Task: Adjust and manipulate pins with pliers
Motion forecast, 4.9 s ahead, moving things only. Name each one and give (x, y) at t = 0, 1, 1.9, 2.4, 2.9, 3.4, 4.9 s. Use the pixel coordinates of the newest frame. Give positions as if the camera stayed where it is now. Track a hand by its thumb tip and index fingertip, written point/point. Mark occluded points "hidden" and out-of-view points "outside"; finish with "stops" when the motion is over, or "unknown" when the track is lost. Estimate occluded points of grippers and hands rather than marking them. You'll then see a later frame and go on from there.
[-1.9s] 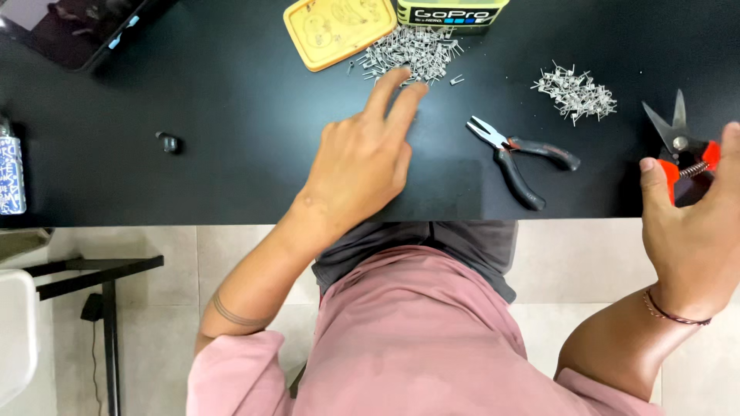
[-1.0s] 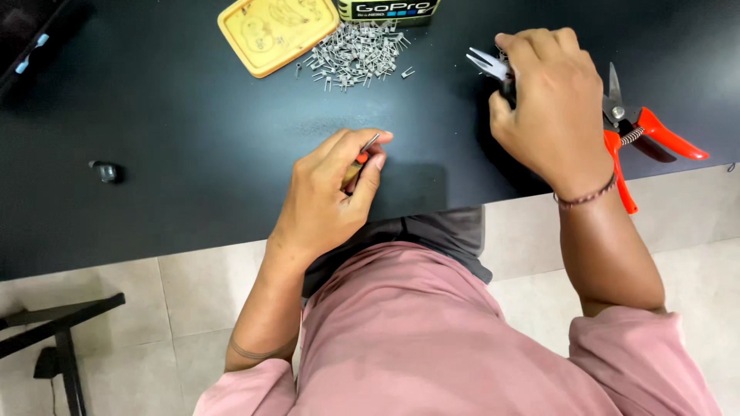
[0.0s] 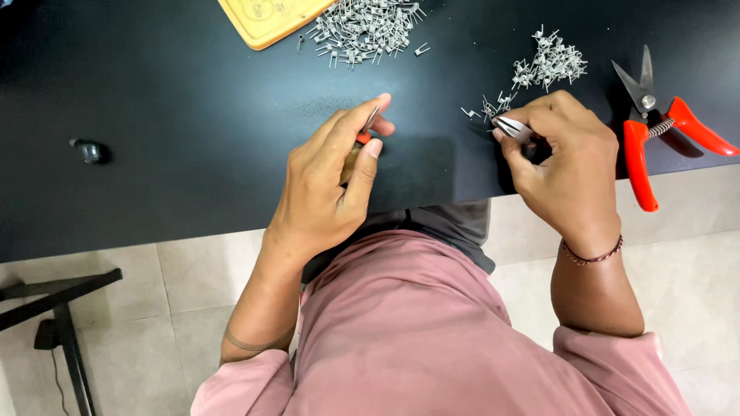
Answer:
black-handled needle-nose pliers: (528, 140) (480, 159) (456, 170) (459, 169) (455, 166) (458, 167) (464, 170)
wooden-handled awl with red collar: (358, 146) (372, 169) (367, 176) (367, 175) (373, 147) (375, 181) (365, 181)
small metal spring pin: (494, 119) (417, 128) (416, 132) (412, 129) (401, 119) (409, 133) (417, 141)
left hand: (371, 144)/(385, 101) (409, 151)/(415, 123) (398, 154)/(409, 131) (402, 148)/(405, 119) (386, 129)/(387, 117) (387, 147)/(407, 131) (392, 155)/(416, 129)
right hand: (506, 131)/(502, 123) (445, 182)/(464, 138) (442, 182)/(427, 142) (437, 172)/(436, 134) (440, 169)/(436, 136) (439, 168)/(437, 140) (442, 173)/(443, 145)

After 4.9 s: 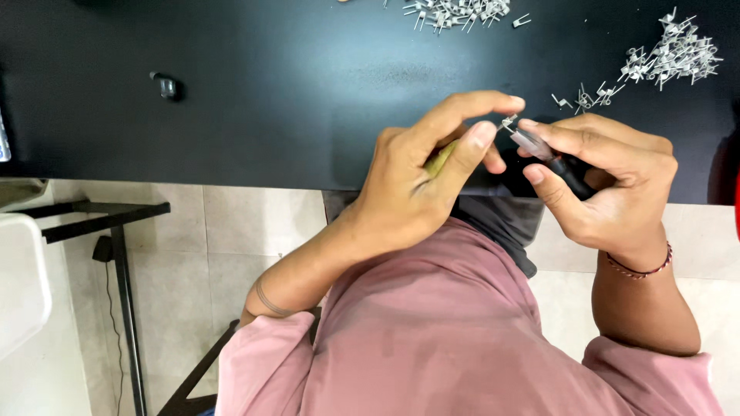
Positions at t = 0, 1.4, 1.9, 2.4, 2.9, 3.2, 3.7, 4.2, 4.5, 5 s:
black-handled needle-nose pliers: (555, 163) (569, 200) (589, 203) (580, 196) (578, 187) (582, 193) (552, 180) (548, 172) (558, 143) (571, 141)
wooden-handled awl with red collar: (444, 157) (467, 188) (471, 188) (475, 187) (460, 189) (450, 220) (434, 171) (438, 173) (437, 168) (440, 161)
small metal spring pin: (508, 122) (516, 174) (522, 170) (515, 177) (505, 178) (507, 186) (487, 159) (495, 154) (502, 145) (523, 155)
left hand: (484, 133)/(515, 108) (505, 166)/(518, 152) (504, 172)/(512, 159) (509, 173)/(515, 163) (501, 180)/(495, 176) (489, 186)/(492, 179) (479, 153)/(483, 148) (486, 152)/(493, 151) (492, 144)/(495, 143) (508, 156)/(520, 140)
right hand: (523, 162)/(531, 131) (540, 186)/(562, 164) (559, 192)/(581, 163) (544, 182)/(565, 161) (538, 179)/(549, 155) (544, 193)/(549, 165) (517, 177)/(532, 146) (512, 180)/(515, 140) (545, 159)/(533, 132) (530, 159)/(546, 141)

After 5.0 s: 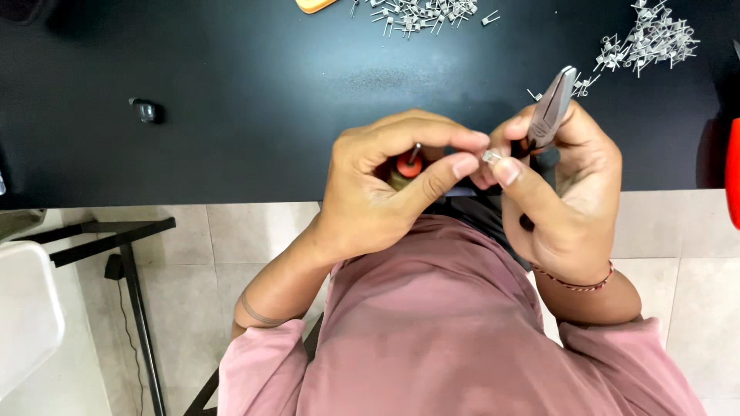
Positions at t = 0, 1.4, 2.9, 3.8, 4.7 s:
black-handled needle-nose pliers: (536, 139) (504, 196) (625, 132) (615, 127) (531, 155)
wooden-handled awl with red collar: (406, 169) (403, 166) (394, 122) (444, 193) (421, 153)
small metal spring pin: (491, 156) (465, 161) hidden hidden hidden
small metal spring pin: (536, 96) (536, 96) (536, 96) (547, 132) (480, 108)
left hand: (472, 160)/(482, 143) (451, 159)/(451, 152) (397, 97)/(411, 53) (500, 169)/(518, 134) (469, 134)/(476, 103)
right hand: (497, 160)/(513, 140) (494, 181)/(503, 162) (603, 135)/(620, 111) (531, 131)/(559, 124) (501, 150)/(513, 106)

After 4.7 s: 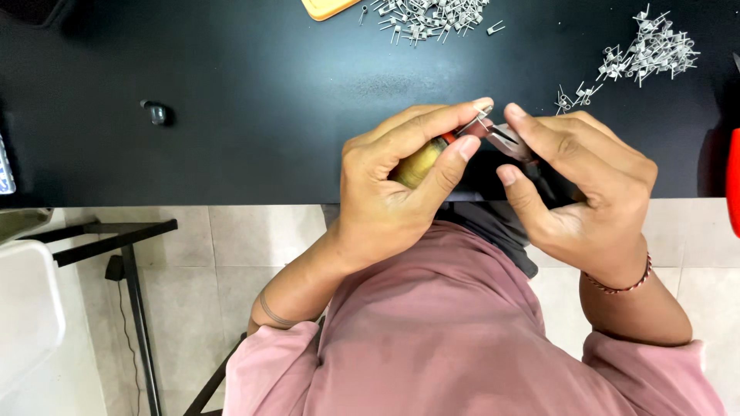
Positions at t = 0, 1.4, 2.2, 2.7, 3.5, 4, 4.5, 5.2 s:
black-handled needle-nose pliers: (532, 162) (537, 159) (538, 158) (537, 160) (537, 166) (532, 171) (551, 190) (551, 193)
wooden-handled awl with red collar: (424, 158) (457, 127) (438, 148) (441, 172) (432, 170) (427, 164) (433, 173) (443, 187)
small metal spring pin: (482, 116) (483, 101) (488, 115) (488, 123) (490, 134) (483, 141) (492, 154) (495, 169)
left hand: (472, 141)/(478, 111) (472, 114)/(481, 95) (483, 139)/(480, 109) (467, 139)/(485, 118) (468, 142)/(493, 114) (475, 142)/(487, 134) (467, 155)/(481, 141) (485, 171)/(479, 158)
right hand: (503, 157)/(514, 114) (511, 159)/(515, 121) (510, 161)/(517, 126) (509, 162)/(515, 128) (508, 165)/(515, 135) (504, 170)/(509, 139) (524, 184)/(539, 148) (523, 177)/(539, 154)

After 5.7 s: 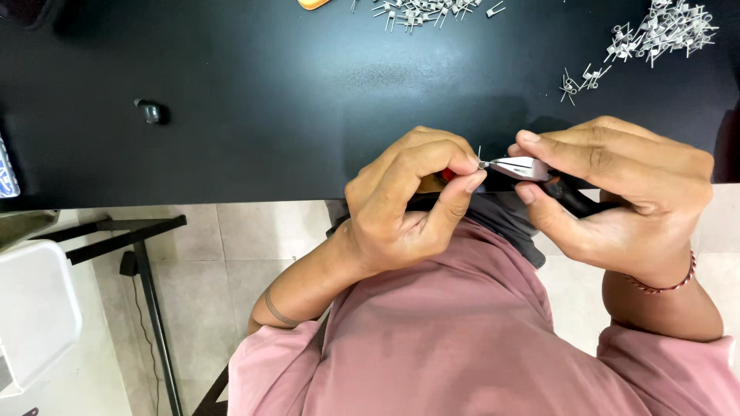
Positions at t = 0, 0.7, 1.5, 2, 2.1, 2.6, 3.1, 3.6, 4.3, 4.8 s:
black-handled needle-nose pliers: (550, 178) (547, 171) (529, 164) (530, 130) (536, 132) (535, 186) (512, 186) (516, 189) (506, 194) (511, 185)
wooden-handled awl with red collar: (435, 181) (410, 171) (415, 171) (412, 171) (415, 172) (407, 164) (395, 164) (399, 161) (400, 154) (409, 149)
small metal spring pin: (481, 163) (474, 148) (479, 146) (484, 140) (493, 144) (478, 164) (470, 159) (470, 158) (470, 151) (482, 145)
left hand: (474, 167)/(465, 163) (459, 154)/(464, 146) (466, 148)/(474, 143) (471, 145)/(477, 142) (480, 154)/(483, 121) (461, 156)/(474, 150) (453, 153)/(463, 146) (450, 151)/(459, 144) (452, 144)/(460, 141) (464, 136)/(475, 137)
right hand: (514, 170)/(526, 139) (514, 174)/(518, 138) (500, 170)/(500, 133) (485, 142)/(503, 129) (493, 147)/(508, 130) (508, 202)/(517, 155) (507, 162)/(512, 149) (506, 172)/(516, 152) (493, 181)/(510, 161) (499, 170)/(520, 148)

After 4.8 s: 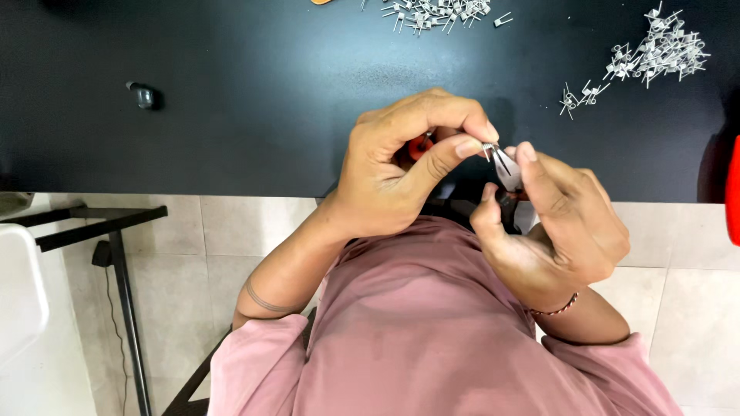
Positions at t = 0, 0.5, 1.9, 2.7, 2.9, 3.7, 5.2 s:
black-handled needle-nose pliers: (513, 191) (586, 169) (613, 143) (531, 153) (533, 152) (528, 148) (541, 150)
wooden-handled awl with red collar: (419, 148) (397, 109) (452, 186) (417, 154) (422, 151) (417, 112) hidden
small metal spring pin: hidden hidden (541, 136) (484, 110) (488, 106) (476, 82) (497, 113)
left hand: (475, 138)/(486, 140) (441, 74)/outside (515, 172)/(532, 126) (467, 133)/(478, 99) (474, 128)/(481, 92) (458, 91)/(471, 74) (480, 124)/(489, 108)
right hand: (501, 176)/(526, 154) (561, 165)/(604, 126) (540, 130)/(554, 131) (504, 151)/(519, 112) (506, 150)/(521, 113) (507, 151)/(515, 118) (520, 153)/(526, 123)

